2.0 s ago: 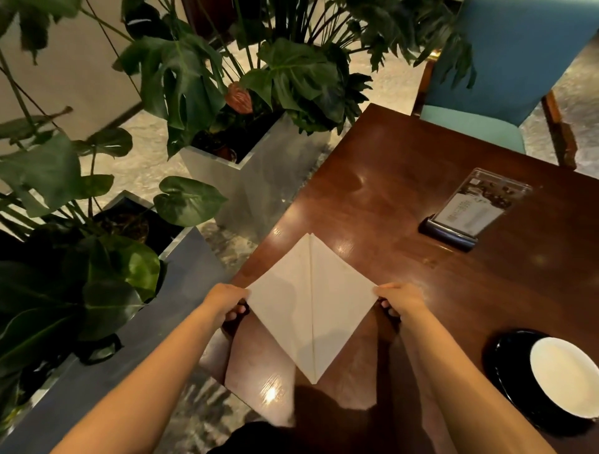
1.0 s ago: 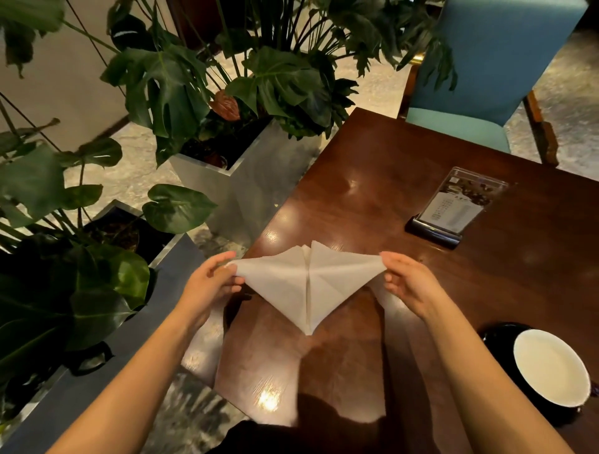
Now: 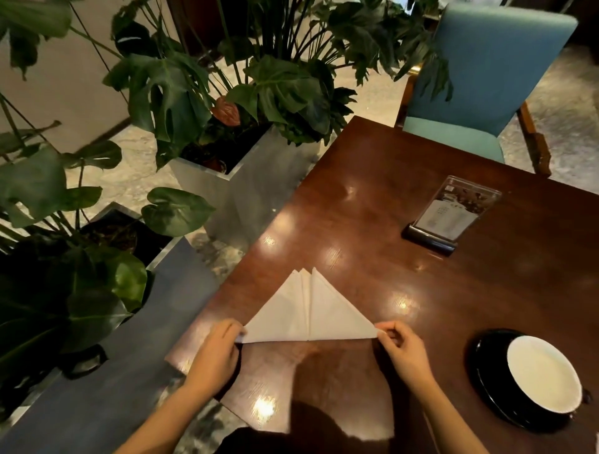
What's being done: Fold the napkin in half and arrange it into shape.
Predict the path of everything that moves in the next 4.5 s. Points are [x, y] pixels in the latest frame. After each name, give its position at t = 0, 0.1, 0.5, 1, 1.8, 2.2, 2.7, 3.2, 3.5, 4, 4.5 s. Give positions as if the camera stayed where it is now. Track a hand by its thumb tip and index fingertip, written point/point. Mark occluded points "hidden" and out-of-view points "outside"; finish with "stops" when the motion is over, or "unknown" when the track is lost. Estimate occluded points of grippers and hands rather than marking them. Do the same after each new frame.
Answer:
white paper napkin: [309, 313] [309, 312] [307, 313] [306, 314] [300, 311] [321, 301] [326, 296] [324, 293] [323, 299] [323, 300] [324, 293]
left hand: [230, 351]/[243, 337] [230, 347]/[244, 336] [287, 285]/[288, 284] [297, 275]/[296, 277] [303, 273]/[300, 271] [289, 283]/[281, 283] [291, 294]/[290, 292] [290, 298]/[295, 290] [291, 299]/[296, 291] [293, 296]/[291, 293] [292, 295]/[288, 296]
right hand: [379, 334]/[373, 331] [379, 331]/[370, 330] [327, 280]/[324, 281] [313, 278]/[308, 281] [307, 310]/[305, 308] [317, 338]/[316, 341] [305, 329]/[305, 311] [295, 339]/[298, 310] [321, 379]/[321, 343] [328, 402]/[328, 376] [335, 335]/[336, 338]

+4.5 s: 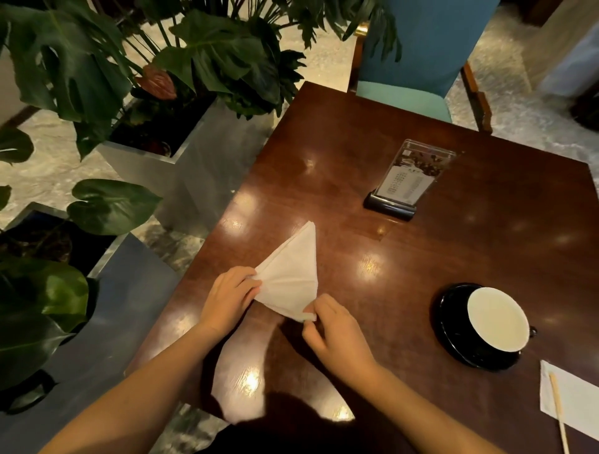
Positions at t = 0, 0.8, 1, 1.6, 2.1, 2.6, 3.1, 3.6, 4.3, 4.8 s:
white paper napkin: [292, 276] [288, 265] [289, 266] [286, 267] [283, 266] [291, 274] [294, 268] [284, 266] [283, 276] [290, 274]
left hand: [259, 283]/[255, 284] [258, 284]/[254, 279] [258, 282]/[255, 287] [257, 279]/[254, 293] [253, 283]/[254, 290] [252, 285]/[250, 292] [284, 279]/[268, 260] [278, 288]/[264, 264] [272, 300]/[259, 278] [284, 266]/[273, 247]
right hand: [307, 319]/[308, 322] [308, 220]/[303, 224] [304, 221]/[300, 221] [295, 220]/[290, 225] [284, 219]/[277, 222] [304, 229]/[300, 231] [305, 219]/[303, 213] [271, 257]/[276, 236] [283, 223]/[291, 203] [285, 222]/[292, 205]

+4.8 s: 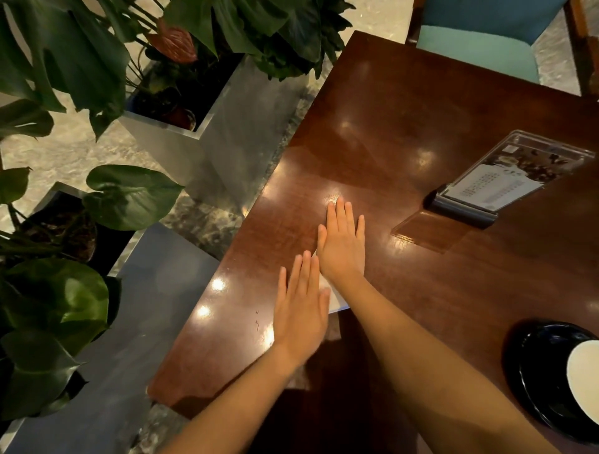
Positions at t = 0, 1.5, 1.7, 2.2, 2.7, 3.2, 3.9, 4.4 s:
white paper napkin: [328, 290] [325, 276] [333, 286] [321, 309] [325, 304] [347, 297] [337, 299] [361, 305]
left hand: [322, 284]/[309, 256] [321, 320]/[297, 289] [318, 301]/[315, 303] [301, 317]/[307, 318] [295, 317]/[300, 323] [351, 303]/[339, 277] [321, 303]/[313, 267] [347, 311]/[331, 313]
right hand: [324, 225]/[334, 201] [346, 301]/[336, 292] [350, 268]/[336, 260] [322, 268]/[322, 251] [346, 294]/[353, 265] [358, 294]/[364, 266] [361, 297]/[362, 261] [386, 302]/[382, 287]

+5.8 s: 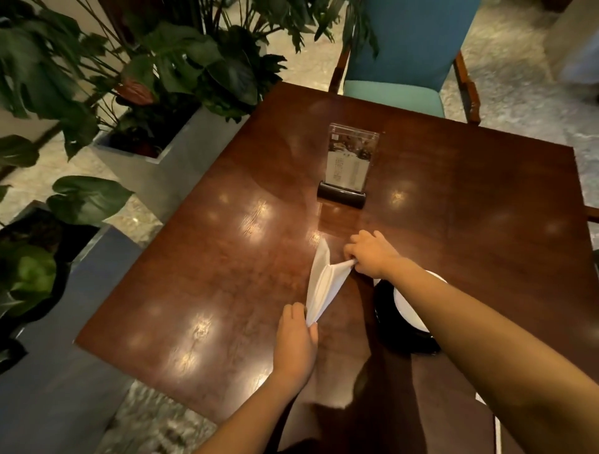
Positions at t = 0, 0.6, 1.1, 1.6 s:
left hand: [314, 318]/[310, 315] [309, 325]/[303, 330] stops
right hand: [356, 261]/[349, 255] [319, 239]/[332, 250] [334, 230]/[327, 231] [356, 259]/[352, 255]

